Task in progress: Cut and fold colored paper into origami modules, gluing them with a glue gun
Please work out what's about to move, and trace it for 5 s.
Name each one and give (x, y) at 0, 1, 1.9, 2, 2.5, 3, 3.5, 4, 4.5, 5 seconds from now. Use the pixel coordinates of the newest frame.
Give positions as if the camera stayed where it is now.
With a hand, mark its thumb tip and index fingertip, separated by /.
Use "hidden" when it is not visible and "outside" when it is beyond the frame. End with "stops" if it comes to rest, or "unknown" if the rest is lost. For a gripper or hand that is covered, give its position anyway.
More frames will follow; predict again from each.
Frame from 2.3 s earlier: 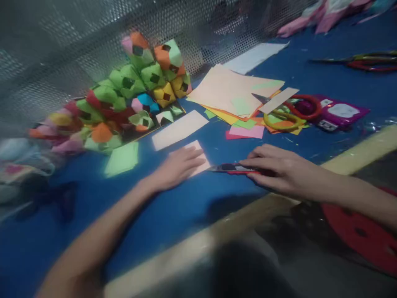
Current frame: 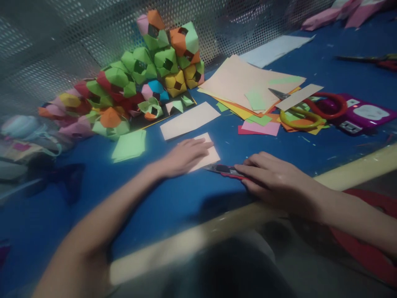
red and black utility knife: (233, 172) (221, 176) (209, 178) (209, 179) (206, 179) (205, 185) (246, 131) (267, 130) stops
peach paper square: (203, 152) (203, 153) (202, 154) (203, 155) (202, 154) (202, 154) (200, 154) (197, 154) (192, 152) (214, 114)
right hand: (246, 176)/(234, 173) (237, 179)/(226, 175) (230, 181)/(221, 178) (229, 182)/(220, 178) (228, 183)/(218, 178) (235, 186)/(217, 182) (254, 134)/(252, 131) (211, 150)/(214, 155) (217, 142)/(215, 145) (228, 102)/(232, 100)

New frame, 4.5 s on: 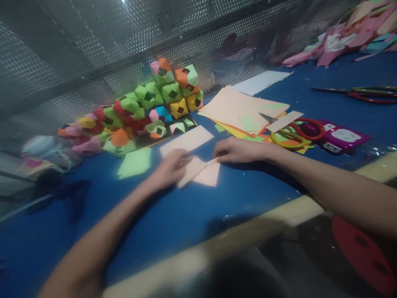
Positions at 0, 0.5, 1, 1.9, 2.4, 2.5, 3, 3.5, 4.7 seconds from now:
peach paper square: (195, 169) (214, 136) (199, 152) (196, 158) (177, 151) (174, 150) (171, 149) (171, 149) (188, 157)
peach paper square: (208, 175) (208, 175) (208, 175) (208, 175) (208, 175) (208, 175) (202, 177) (203, 167) (219, 149)
left hand: (184, 168)/(192, 156) (183, 160)/(185, 152) (186, 152)/(188, 154) (180, 147)/(181, 153) unknown
right hand: (217, 160)/(216, 163) (225, 126)/(229, 124) (210, 138)/(213, 139) (210, 151)/(204, 146) (205, 166)/(201, 162) (205, 170)/(201, 166) (209, 158)/(201, 155) (211, 156)/(203, 150) (227, 137)/(221, 134)

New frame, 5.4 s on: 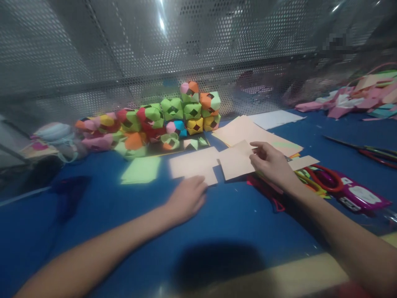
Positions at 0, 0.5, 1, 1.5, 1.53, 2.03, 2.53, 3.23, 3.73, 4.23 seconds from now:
peach paper square: (202, 175) (202, 178) (197, 184) hidden hidden hidden hidden hidden hidden hidden
peach paper square: (237, 161) (230, 165) (219, 179) (208, 187) (208, 187) (204, 188) (203, 187) (206, 188) (209, 172) (207, 178)
peach paper strip: (194, 161) (194, 161) (194, 161) (194, 161) (194, 161) (194, 161) (194, 161) (203, 159) (198, 159) (198, 159)
left hand: (203, 196)/(207, 190) (199, 189)/(204, 186) (216, 215)/(211, 207) (218, 236)/(210, 222) (218, 236)/(210, 223) (216, 245)/(208, 232) (203, 208)/(196, 212) (180, 171)/(182, 173) (191, 168)/(192, 162) (199, 178)/(202, 172)
right hand: (251, 156)/(247, 146) (243, 160)/(237, 153) (231, 176)/(225, 173) (226, 185)/(216, 181) (226, 186)/(216, 181) (220, 189)/(211, 181) (217, 190)/(210, 187) (221, 187)/(212, 184) (221, 176)/(222, 155) (217, 174)/(224, 186)

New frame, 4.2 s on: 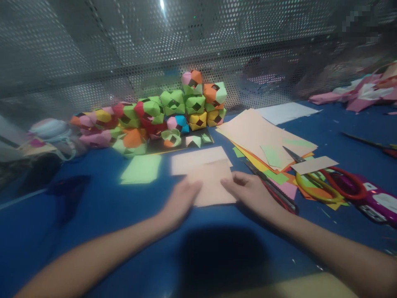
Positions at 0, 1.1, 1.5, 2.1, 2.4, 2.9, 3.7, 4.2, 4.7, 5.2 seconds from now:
peach paper square: (212, 183) (212, 189) (213, 190) (220, 193) (215, 185) (190, 168) (157, 166) (141, 165) stops
peach paper strip: (199, 158) (199, 158) (199, 158) (199, 158) (199, 158) (199, 158) (199, 158) (211, 168) (217, 185) (206, 191)
left hand: (203, 182)/(205, 174) (203, 184)/(206, 178) (203, 184)/(206, 177) (208, 191)/(204, 203) (204, 182)/(197, 188) (180, 168)/(175, 172) (153, 171)/(153, 163) (188, 189)/(186, 191) (203, 216)/(202, 221) (227, 236)/(217, 216)
right hand: (222, 178)/(229, 191) (220, 181)/(218, 187) (221, 181)/(219, 185) (229, 174)/(232, 182) (224, 180)/(238, 193) (221, 184)/(226, 199) (219, 195)/(226, 208) (223, 175)/(220, 178) (232, 170)/(228, 165) (220, 188)/(209, 182)

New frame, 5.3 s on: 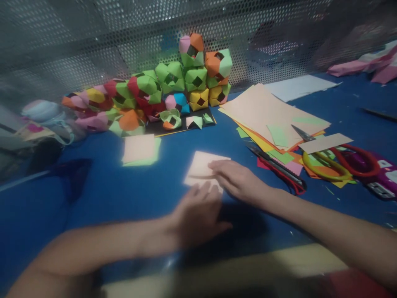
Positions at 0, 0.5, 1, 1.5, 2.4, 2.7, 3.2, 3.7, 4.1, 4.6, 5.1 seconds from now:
left hand: (231, 226)/(217, 195) (237, 239)/(222, 203) (236, 237)/(222, 205) (230, 228)/(220, 205) (204, 203)/(205, 203) (203, 199)/(203, 203) (201, 201)/(204, 201) (212, 210)/(213, 200) (224, 215)/(216, 189) (236, 215)/(216, 197) (235, 216)/(216, 199)
right hand: (217, 176)/(207, 174) (217, 186)/(213, 191) (217, 189)/(217, 194) (216, 189)/(214, 194) (223, 191)/(223, 197) (222, 191)/(223, 198) (227, 191)/(222, 198) (228, 189)/(220, 197) (229, 190)/(219, 197) (220, 177)/(215, 180) (199, 164)/(200, 168)

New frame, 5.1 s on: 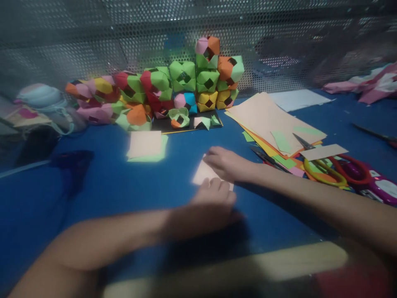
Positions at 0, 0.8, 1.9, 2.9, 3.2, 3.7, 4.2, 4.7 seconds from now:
red and black utility knife: (270, 161) (270, 161) (270, 161) (270, 161) (270, 161) (279, 161) (286, 162) (256, 142)
peach paper strip: (211, 173) (213, 172) (213, 175) (212, 160) (214, 153) (214, 151) (217, 152) (214, 154)
left hand: (244, 215)/(224, 198) (244, 217)/(224, 201) (248, 227)/(221, 197) (215, 170)/(211, 174) (204, 162)/(203, 165) (209, 170)/(208, 172) (216, 166)/(212, 164) (212, 165)/(207, 149)
right hand: (208, 163)/(208, 167) (208, 159)/(210, 163) (199, 172)/(196, 150) (219, 157)/(223, 158) (225, 154)/(228, 158) (228, 153)/(229, 161) (279, 170)/(278, 170) (251, 152)/(248, 150)

